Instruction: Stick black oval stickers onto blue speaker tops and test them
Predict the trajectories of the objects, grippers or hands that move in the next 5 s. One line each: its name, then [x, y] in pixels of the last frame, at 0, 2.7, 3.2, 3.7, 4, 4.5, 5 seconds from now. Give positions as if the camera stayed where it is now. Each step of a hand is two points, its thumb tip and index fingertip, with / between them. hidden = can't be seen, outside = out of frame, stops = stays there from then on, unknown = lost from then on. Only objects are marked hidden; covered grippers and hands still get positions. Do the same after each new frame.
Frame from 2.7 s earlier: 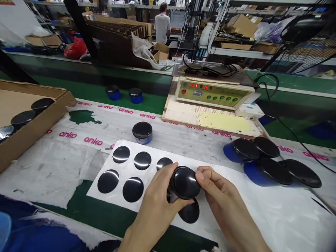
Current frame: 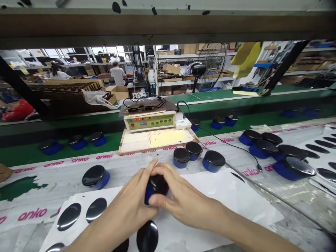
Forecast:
blue speaker with black top: [156, 189] [106, 173] stops
blue speaker with black top: [214, 161] [214, 161] [214, 161] [161, 219] [160, 219] [161, 220] [157, 220]
black oval sticker: [148, 237] [144, 243] [156, 238] [155, 222] [154, 214] [149, 216] [146, 215]
left hand: [150, 192]/[154, 159] [119, 222]/[124, 199] [121, 210]/[123, 191] [151, 230]/[144, 190] [158, 235]/[146, 199] [159, 233]/[146, 199] [159, 230]/[146, 198]
right hand: [156, 190]/[154, 169] outside/[143, 232] [158, 249]/[160, 251] unknown

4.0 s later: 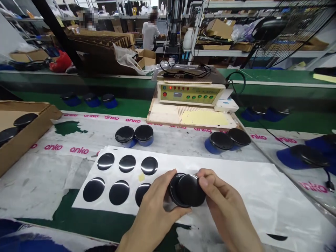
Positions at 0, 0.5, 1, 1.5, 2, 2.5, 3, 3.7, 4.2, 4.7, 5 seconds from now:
blue speaker with black top: [125, 137] [125, 137] [125, 137] [125, 137] [125, 137] [139, 136] [120, 171] [167, 192] [165, 193] stops
blue speaker with black top: [180, 190] [182, 191] [181, 191] [184, 192] [137, 140] [102, 102] stops
black oval sticker: [191, 190] [183, 190] [182, 188] [185, 191] [136, 137] [101, 99] stops
black oval sticker: [142, 195] [142, 195] [142, 195] [142, 195] [142, 195] [142, 200] [145, 207] [167, 192] [163, 192] stops
left hand: [183, 205]/[175, 171] [185, 204]/[176, 172] [186, 203]/[176, 171] [184, 205]/[187, 176] [142, 94]/[140, 90] [143, 147]/[137, 125] [113, 167]/[106, 158] [172, 208]/[157, 167] [173, 208]/[159, 170] [172, 207]/[157, 168] [172, 204]/[157, 167]
right hand: [200, 177]/[204, 191] [192, 179]/[197, 193] [191, 179]/[195, 191] [198, 175]/[220, 193] [158, 212]/[156, 201] [156, 209]/[140, 199] [157, 206]/[144, 208] [178, 181]/[183, 192] [175, 181]/[181, 193] [174, 179]/[179, 190] [175, 181]/[180, 190]

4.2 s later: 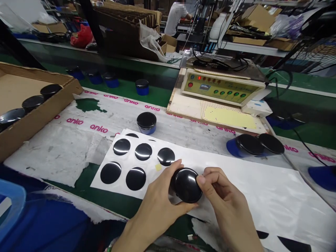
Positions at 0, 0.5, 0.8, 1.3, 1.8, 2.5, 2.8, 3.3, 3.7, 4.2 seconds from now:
blue speaker with black top: [184, 186] [186, 185] [187, 184] [190, 184] [149, 83] stops
blue speaker with black top: [146, 122] [146, 122] [146, 122] [146, 122] [146, 122] [147, 123] [148, 124] [205, 189] [205, 190] [222, 194]
black oval sticker: [187, 185] [189, 183] [189, 183] [192, 184] [149, 78] stops
black oval sticker: [166, 156] [166, 156] [166, 156] [166, 156] [166, 156] [162, 161] [170, 168] [219, 189] [208, 190] [221, 199]
small yellow paper scrap: [158, 167] [158, 167] [158, 167] [158, 167] [158, 167] [158, 167] [168, 168] [188, 171] [209, 173] hidden
left hand: [192, 202]/[181, 162] [190, 200]/[179, 159] [191, 198]/[179, 159] [189, 196]/[180, 161] [155, 89]/[153, 77] [152, 129]/[145, 112] [152, 127]/[143, 110] [205, 205]/[200, 170] [204, 202]/[201, 170] [213, 184]/[209, 163]
right hand: [200, 177]/[204, 190] [199, 175]/[202, 187] [199, 176]/[204, 187] [184, 167]/[182, 174] [201, 163]/[187, 156] [166, 160]/[157, 160] [180, 166]/[174, 171] [235, 175]/[231, 188] [220, 173]/[219, 185] [241, 190]/[239, 198]

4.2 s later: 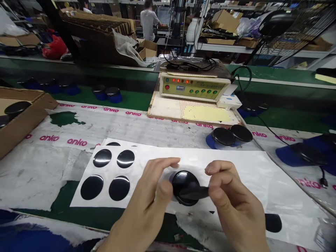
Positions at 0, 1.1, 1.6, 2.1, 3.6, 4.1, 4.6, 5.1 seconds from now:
blue speaker with black top: [185, 187] [185, 187] [185, 187] [185, 187] [188, 185] [190, 185] [157, 100] [156, 43]
blue speaker with black top: [240, 135] [240, 135] [240, 135] [240, 135] [240, 135] [240, 135] [240, 135] [254, 129]
black oval sticker: [194, 193] [212, 230] [202, 206] [195, 191] [189, 185] [191, 185] [158, 95] [151, 40]
left hand: [176, 181]/[180, 161] outside/[208, 242] unknown

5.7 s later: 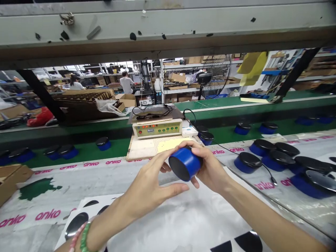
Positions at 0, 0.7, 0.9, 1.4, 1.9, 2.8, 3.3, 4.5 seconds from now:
blue speaker with black top: [185, 163] [185, 185] [156, 181] [148, 171] [148, 171] [168, 167] [180, 164] [180, 164]
blue speaker with black top: [188, 165] [188, 165] [188, 165] [217, 168] [263, 172] [177, 181] hidden [197, 160]
left hand: [187, 186]/[180, 148] [178, 214]/[170, 163] [162, 196]/[157, 160] [154, 176]/[149, 161] [154, 177]/[148, 161] [188, 203]/[172, 157] [182, 177]/[177, 154] [178, 177]/[179, 157]
right hand: [189, 149]/[180, 147] [184, 173]/[174, 168] [156, 182]/[153, 169] unknown

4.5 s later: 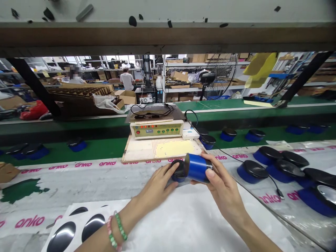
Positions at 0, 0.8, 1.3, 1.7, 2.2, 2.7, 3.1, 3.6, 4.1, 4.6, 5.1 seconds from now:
blue speaker with black top: [198, 169] [214, 162] [182, 209] [159, 240] [156, 232] [154, 241] [137, 191] [151, 172] stops
black oval sticker: hidden hidden hidden outside outside outside outside outside outside outside [151, 251]
white sticker backing sheet: [181, 224] [181, 224] [181, 224] [181, 224] [181, 224] [181, 224] [181, 224] [181, 224] [217, 236] [213, 232] [213, 232]
left hand: [176, 184]/[179, 163] [182, 184]/[181, 160] outside/[162, 181] [141, 241]/[144, 200] [129, 223]/[143, 201] outside/[140, 203] [142, 204]/[138, 178] [104, 203]/[107, 183] outside/[148, 216] outside/[148, 211] unknown
right hand: [207, 168]/[201, 156] [225, 155]/[214, 151] [198, 191]/[183, 181] [175, 213]/[158, 202] [166, 201]/[151, 197] [157, 217]/[146, 210] [170, 186]/[169, 156] [179, 226]/[169, 193] [238, 210]/[226, 190] [161, 249]/[153, 240] outside

